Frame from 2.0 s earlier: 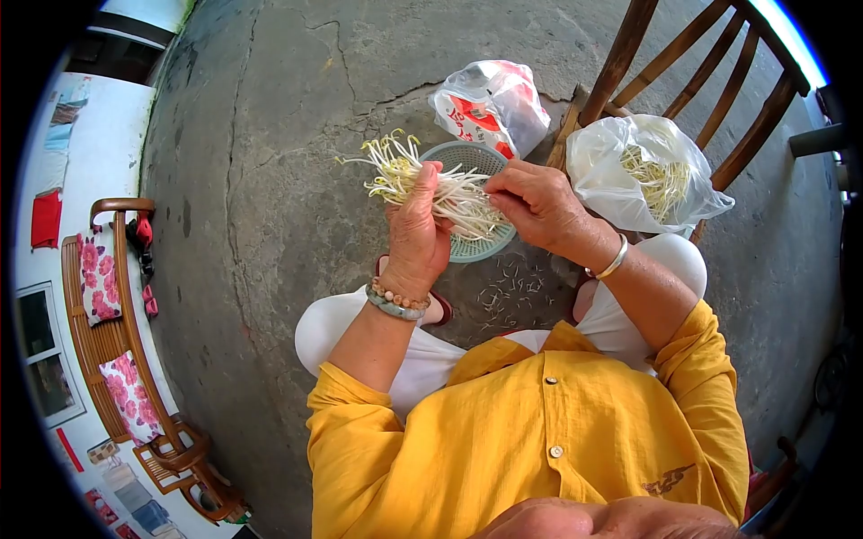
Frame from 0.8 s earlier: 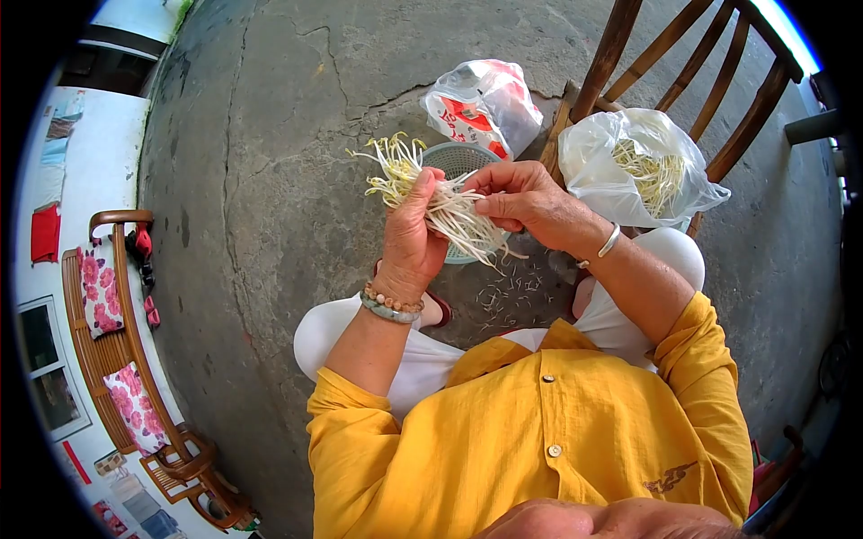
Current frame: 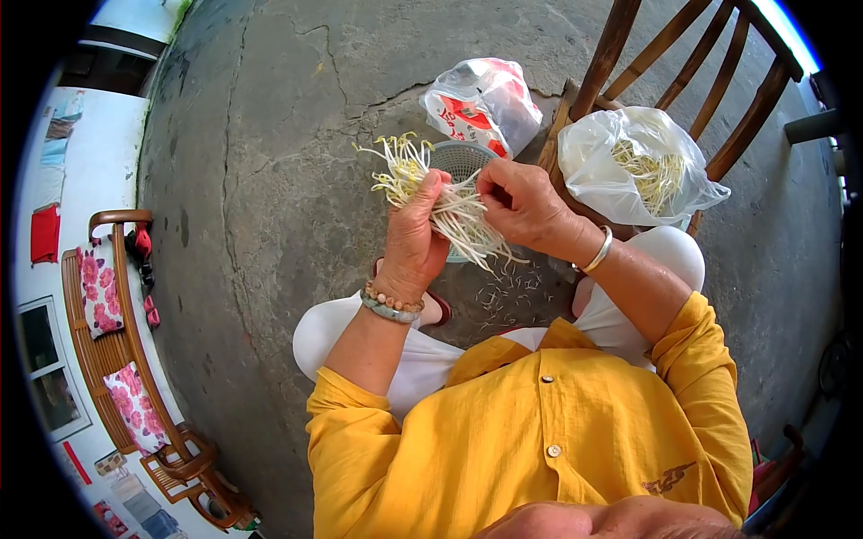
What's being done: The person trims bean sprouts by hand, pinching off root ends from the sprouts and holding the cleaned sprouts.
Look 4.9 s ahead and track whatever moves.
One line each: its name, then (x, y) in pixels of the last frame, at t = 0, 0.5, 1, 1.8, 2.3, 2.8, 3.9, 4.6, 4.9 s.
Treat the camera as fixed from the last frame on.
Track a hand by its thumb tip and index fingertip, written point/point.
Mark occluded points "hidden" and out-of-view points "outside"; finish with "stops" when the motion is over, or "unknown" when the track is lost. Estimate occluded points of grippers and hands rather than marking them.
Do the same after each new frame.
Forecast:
left hand: (427, 174)/(440, 176) (433, 174)/(438, 175) (426, 174)/(435, 175) (431, 175)/(437, 173) (433, 177)/(437, 175) (447, 179)/(452, 178) (432, 178)/(434, 178) (406, 171)/(422, 172) (417, 171)/(431, 174)
right hand: (486, 197)/(489, 193) (489, 185)/(487, 184) (501, 188)/(491, 193) (474, 206)/(468, 196) (479, 198)/(468, 202) (478, 202)/(479, 205) (474, 204)/(472, 212) (481, 211)/(476, 214) (481, 212)/(479, 207)

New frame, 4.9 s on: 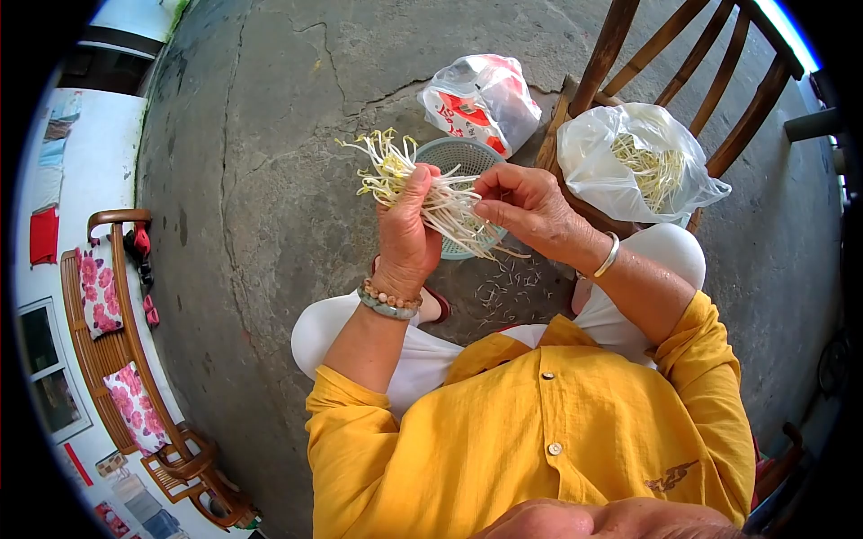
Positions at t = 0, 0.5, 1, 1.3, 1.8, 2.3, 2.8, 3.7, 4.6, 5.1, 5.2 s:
bunch of bean sprouts: (426, 191) (428, 193) (428, 194) (429, 193) (432, 194) (420, 190) (433, 191) (434, 192) (388, 187) stops
left hand: (414, 168)/(428, 170) (418, 171)/(434, 173) (418, 169)/(434, 173) (418, 169)/(433, 174) (426, 169)/(439, 176) (405, 167)/(420, 166) (432, 172)/(441, 171) (434, 174)/(444, 170) (363, 161)/(384, 155) stops
right hand: (480, 209)/(478, 203) (483, 189)/(480, 195) (493, 182)/(492, 194) (489, 188)/(486, 199) (491, 188)/(490, 199) (513, 207)/(502, 214) (479, 205)/(470, 203) (468, 206)/(464, 206) (505, 164)/(493, 172) (488, 194)/(480, 201) (484, 202)/(479, 206)

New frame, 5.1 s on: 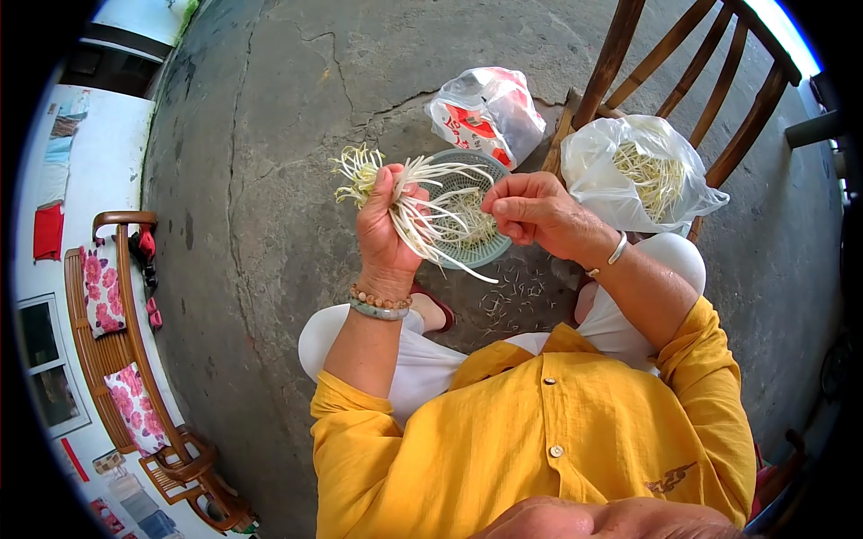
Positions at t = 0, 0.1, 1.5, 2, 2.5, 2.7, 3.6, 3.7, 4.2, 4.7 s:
bunch of bean sprouts: (402, 197) (404, 197) (408, 196) (417, 199) (425, 199) (423, 199) (412, 197) (406, 195) (402, 197) (435, 199)
left hand: (378, 170)/(398, 168) (379, 169)/(398, 167) (390, 171)/(408, 173) (401, 172)/(419, 175) (415, 175)/(431, 183) (412, 175)/(429, 180) (396, 171)/(412, 174) (387, 169)/(404, 169) (383, 171)/(399, 172) (424, 175)/(438, 177)
right hand: (495, 205)/(487, 211) (491, 212)/(486, 216) (523, 175)/(511, 183) (503, 183)/(499, 213) (516, 198)/(507, 208) (518, 182)/(507, 193) (518, 184)/(506, 185) (515, 184)/(504, 185) (505, 206)/(497, 216) (481, 233)/(477, 240)

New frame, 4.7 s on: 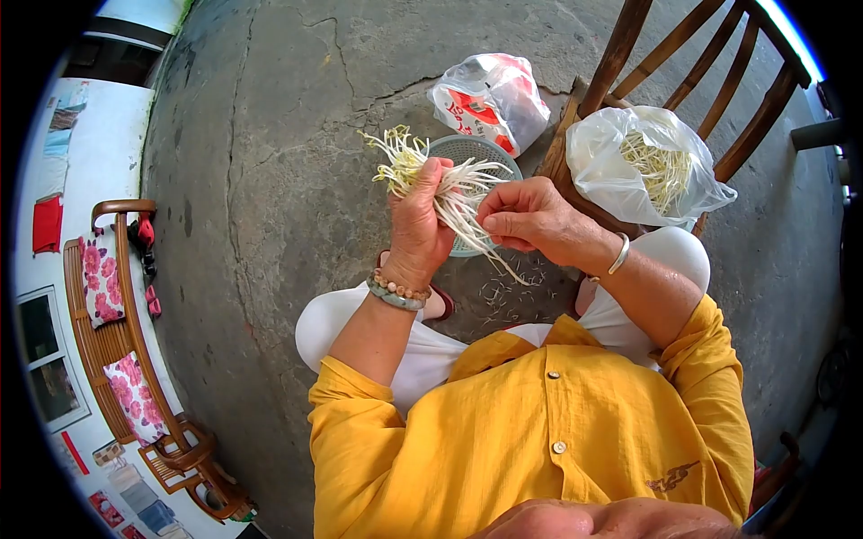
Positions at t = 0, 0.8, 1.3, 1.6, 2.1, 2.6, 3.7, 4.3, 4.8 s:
bunch of bean sprouts: (437, 185) (425, 182) (408, 185) (417, 185) (420, 185) (426, 187) (414, 184) stops
left hand: (425, 159)/(440, 161) (412, 157)/(423, 159) (389, 160)/(403, 161) (404, 162)/(414, 163) (407, 161)/(415, 163) (418, 164)/(428, 168) (400, 155)/(412, 167) (401, 158)/(414, 163) (403, 158)/(417, 160)
right hand: (484, 220)/(479, 227) (501, 210)/(493, 217) (483, 228)/(470, 228) (486, 207)/(475, 218) (472, 228)/(472, 232) (492, 219)/(487, 228) (481, 225)/(478, 229) (491, 197)/(490, 214) (498, 212)/(490, 224)

